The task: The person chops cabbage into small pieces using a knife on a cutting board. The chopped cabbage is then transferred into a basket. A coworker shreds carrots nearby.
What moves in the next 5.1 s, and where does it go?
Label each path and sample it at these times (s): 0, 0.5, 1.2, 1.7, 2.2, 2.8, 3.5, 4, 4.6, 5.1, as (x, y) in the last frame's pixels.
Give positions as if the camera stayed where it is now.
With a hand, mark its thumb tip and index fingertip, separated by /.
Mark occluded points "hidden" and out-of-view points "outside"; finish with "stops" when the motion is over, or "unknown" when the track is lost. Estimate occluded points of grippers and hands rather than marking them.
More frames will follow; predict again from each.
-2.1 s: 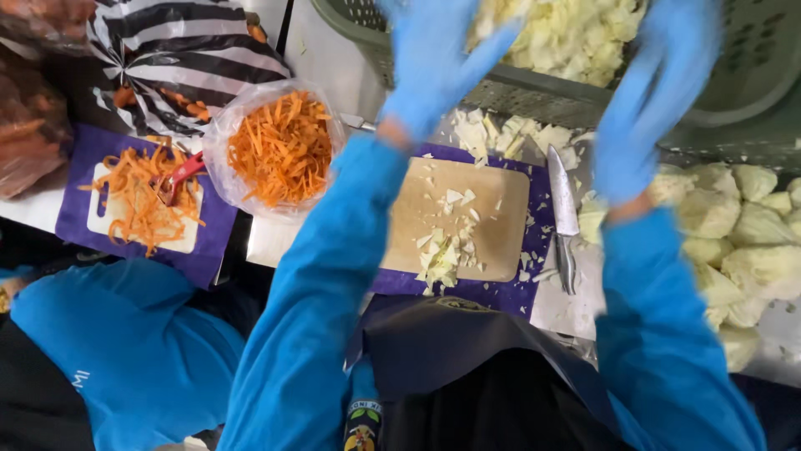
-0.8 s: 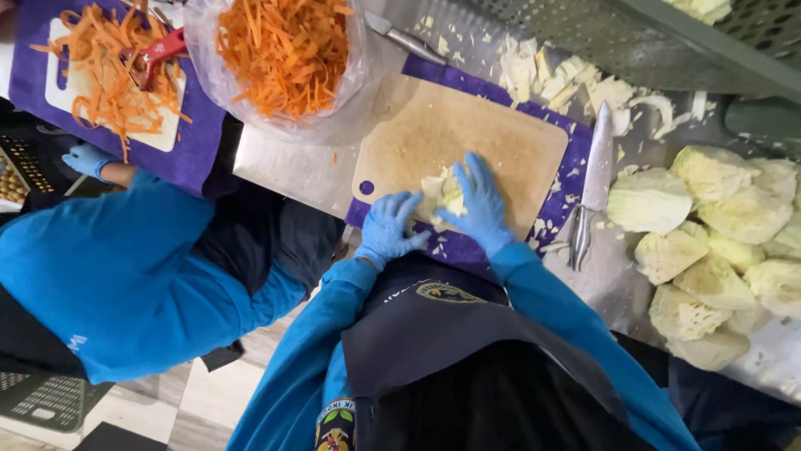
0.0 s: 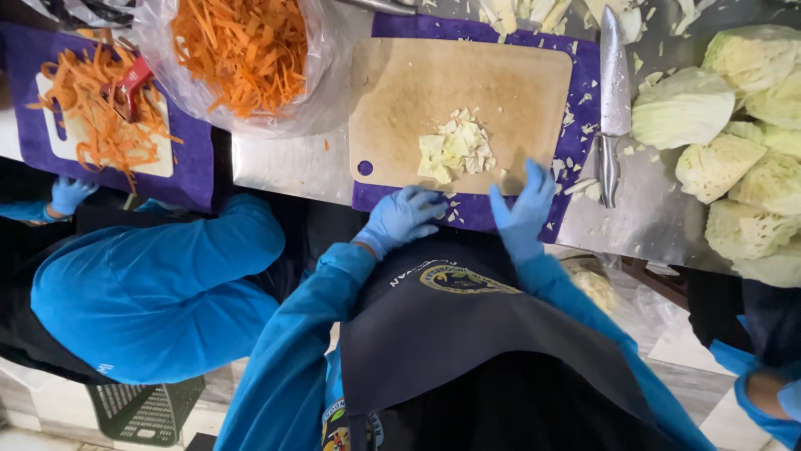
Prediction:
steel kitchen knife: (613, 100) (613, 100) (613, 100) (613, 100) (613, 100) (613, 100) (616, 131) (454, 132) (439, 115) (462, 122)
handful of chopped cabbage: (457, 148) (457, 148) (410, 157) (449, 124) hidden hidden hidden hidden hidden hidden
cabbage wedge: hidden hidden outside outside outside outside (441, 128) (446, 125) (445, 122) (407, 142)
left hand: (434, 231)/(446, 207) (442, 194)/(455, 179) (397, 175)/(383, 142) (410, 170)/(395, 137) (509, 163)/(515, 126) outside (457, 159)/(425, 113) (442, 157)/(418, 122) (440, 160)/(416, 128) (394, 172)/(374, 123)
right hand: (494, 188)/(531, 162) (463, 204)/(504, 167) (404, 187)/(395, 142) (443, 116)/(446, 101) unknown

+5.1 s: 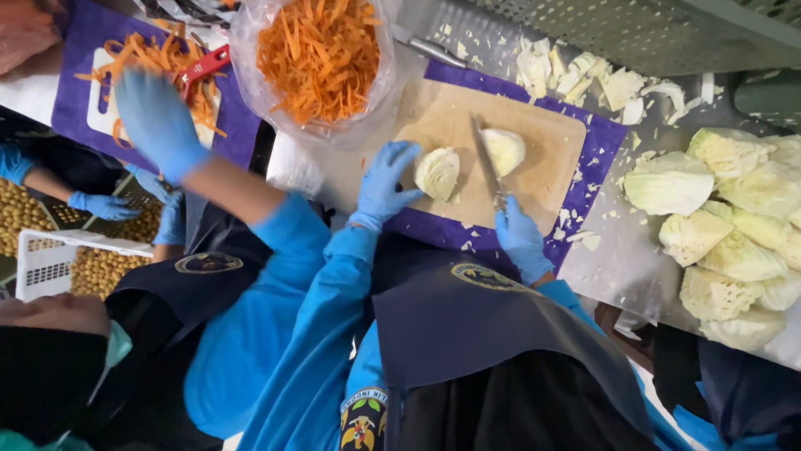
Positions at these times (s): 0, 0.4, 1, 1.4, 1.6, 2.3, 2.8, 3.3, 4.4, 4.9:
steel kitchen knife: (487, 167) (492, 154) (496, 153) (461, 152) (457, 151) (438, 134) (462, 118) hidden (463, 168) (456, 182)
left hand: (427, 195)/(420, 149) (448, 186)/(450, 145) (455, 188)/(431, 129) (448, 181)/(429, 134) (447, 184)/(435, 140) (450, 174)/(434, 145) (450, 178)/(435, 147) (458, 186)/(422, 144) (434, 191)/(449, 167) (447, 208)/(430, 181)
right hand: (498, 212)/(507, 200) (498, 201)/(506, 188) (501, 201)/(505, 195) (472, 197)/(479, 187) (467, 188)/(473, 176) (462, 176)/(466, 171) (460, 167)/(476, 150) (575, 151)/(595, 142) (483, 206)/(488, 199) (479, 223)/(487, 211)

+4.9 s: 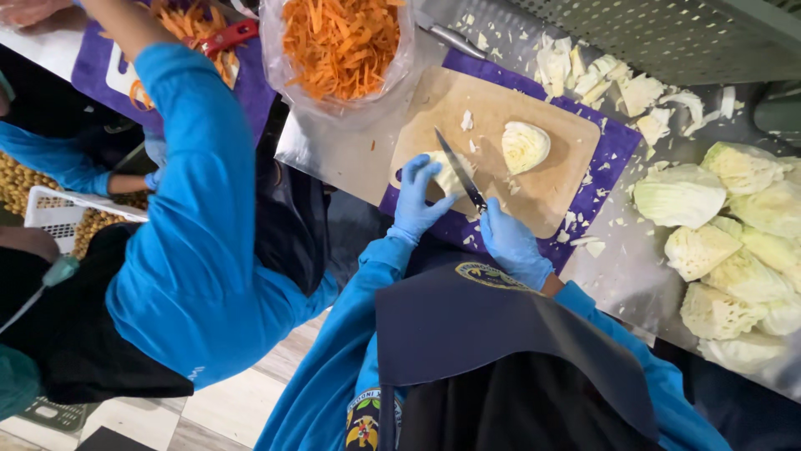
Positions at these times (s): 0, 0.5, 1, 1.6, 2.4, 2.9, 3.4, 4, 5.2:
steel kitchen knife: (462, 174) (455, 181) (451, 179) (466, 165) (438, 139) (437, 149) (443, 143) (430, 147) hidden
cabbage wedge: (448, 173) (444, 179) (447, 179) (431, 176) (436, 166) (430, 166) (430, 158) (434, 161) hidden
small cabbage chunk: hidden hidden hidden (475, 146) (475, 146) (475, 146) (475, 146) (475, 146) (485, 105)
left hand: (451, 200)/(436, 170) (448, 203)/(438, 180) (449, 203)/(437, 179) (431, 201)/(419, 169) (438, 188)/(424, 151) (434, 187)/(421, 154) (435, 187)/(419, 140) (438, 183)/(423, 162) (468, 129)/(456, 84)
right hand: (482, 217)/(490, 206) (481, 226)/(490, 223) (470, 215)/(476, 211) (482, 199)/(491, 194) (461, 183)/(469, 175) (455, 191)/(465, 181) (462, 186)/(472, 181) (451, 182)/(458, 172) (452, 198)/(453, 189)

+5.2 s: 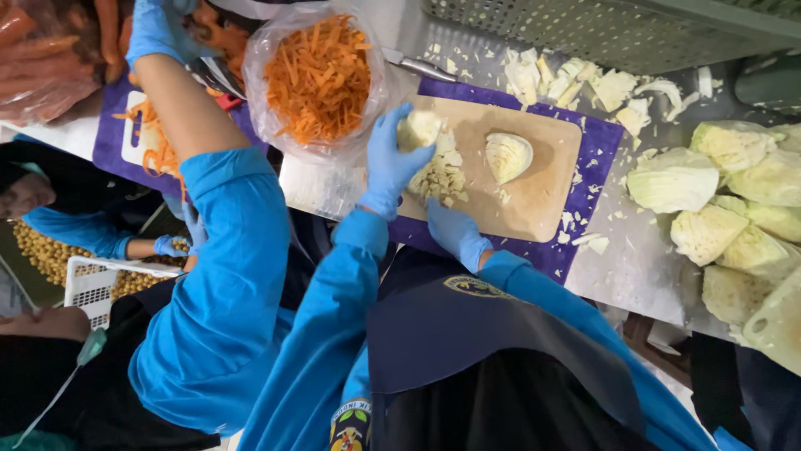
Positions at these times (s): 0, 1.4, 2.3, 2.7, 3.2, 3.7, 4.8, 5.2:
steel kitchen knife: hidden (434, 148) (441, 167) (425, 172) (443, 191) (596, 214) (497, 208) (391, 177)
cabbage wedge half: (508, 157) (508, 157) (508, 157) (508, 157) (508, 157) (518, 162) (420, 116) (378, 125)
small cabbage chunk: (422, 129) (419, 171) (411, 178) (406, 184) (404, 177) hidden hidden hidden
left hand: (431, 150)/(411, 111) (437, 186)/(423, 154) (425, 191)/(420, 164) (426, 198)/(410, 177) (426, 186)/(410, 166) (518, 191)/(529, 128) (436, 138)/(431, 91) (397, 149)/(373, 110)
right hand: (438, 215)/(438, 207) (457, 185)/(462, 181) (459, 202)/(467, 194) (453, 208)/(458, 201) (466, 218)/(472, 211) (580, 251)/(587, 247) (512, 248)/(514, 239) (400, 200)/(408, 182)

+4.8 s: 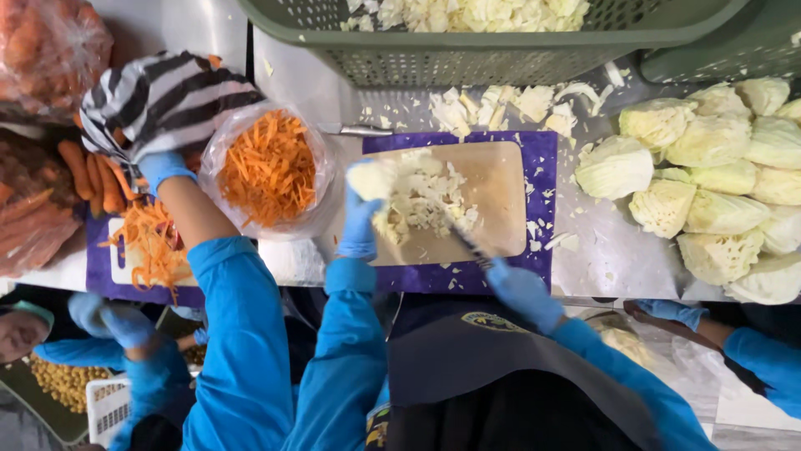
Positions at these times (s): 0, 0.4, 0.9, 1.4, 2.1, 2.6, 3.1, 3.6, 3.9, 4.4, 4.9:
steel kitchen knife: (466, 241) (365, 237) (436, 194) (433, 208) (401, 213) (389, 203) (396, 209) (406, 218) (414, 207) (388, 218) (387, 214)
cabbage wedge half: (372, 179) (333, 199) (396, 210) (401, 210) (388, 210) (390, 208) (389, 212) (373, 232) (376, 227) (380, 231) (376, 235)
left hand: (386, 198)/(371, 159) (352, 218)/(324, 190) (408, 226)/(381, 203) (406, 230)/(390, 205) (389, 229)/(373, 210) (389, 224)/(374, 206) (387, 225)/(373, 206) (369, 254)/(354, 229) (394, 245)/(354, 220) (389, 245)/(361, 223) (386, 254)/(359, 225)
right hand: (489, 274)/(490, 264) (378, 255)/(382, 237) (441, 235)/(448, 227) (450, 246)/(456, 232) (434, 248)/(437, 233) (419, 230)/(425, 226) (417, 231)/(423, 225) (429, 243)/(435, 236) (437, 237)/(443, 228) (411, 242)/(418, 236) (414, 246)/(421, 239)

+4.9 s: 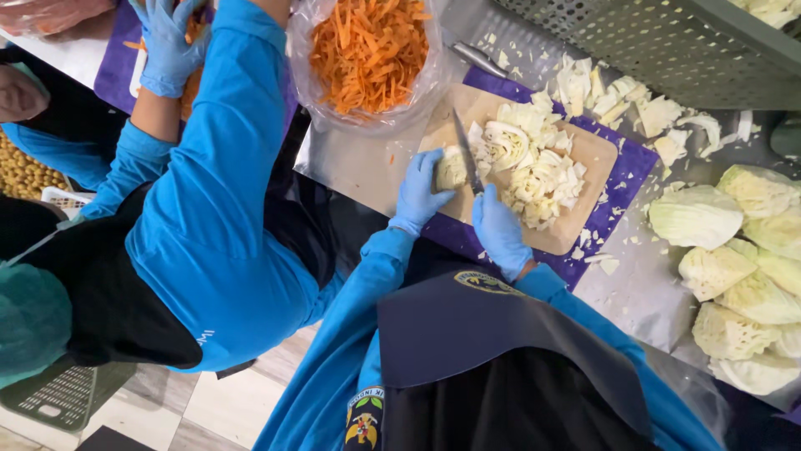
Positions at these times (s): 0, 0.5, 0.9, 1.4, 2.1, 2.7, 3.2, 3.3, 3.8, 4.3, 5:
steel kitchen knife: (467, 154) (464, 156) (470, 155) (463, 158) (451, 162) (457, 172) (513, 182) (536, 175) (570, 199) (446, 202) (505, 154)
small cabbage chunk: (504, 144) (504, 144) (504, 144) (504, 144) (504, 144) (504, 144) (504, 144) (504, 144) (525, 142) (490, 107) (471, 160)
left hand: (451, 193)/(443, 151) (447, 191)/(445, 155) (449, 188)/(441, 156) (451, 188)/(442, 163) (444, 183)/(431, 155) (443, 176)/(432, 158) (462, 181)/(452, 150) (484, 181)/(479, 139) (507, 163)/(521, 114) (492, 135)/(478, 83) (466, 176)/(445, 153)
right hand: (478, 198)/(487, 195) (482, 198)/(492, 191) (485, 194)/(493, 190) (473, 199)/(479, 195) (476, 199)/(483, 193) (492, 202)/(496, 198) (549, 214)/(552, 204) (568, 213)/(571, 199) (569, 246)/(574, 232) (473, 226)/(473, 218) (500, 196)/(507, 193)

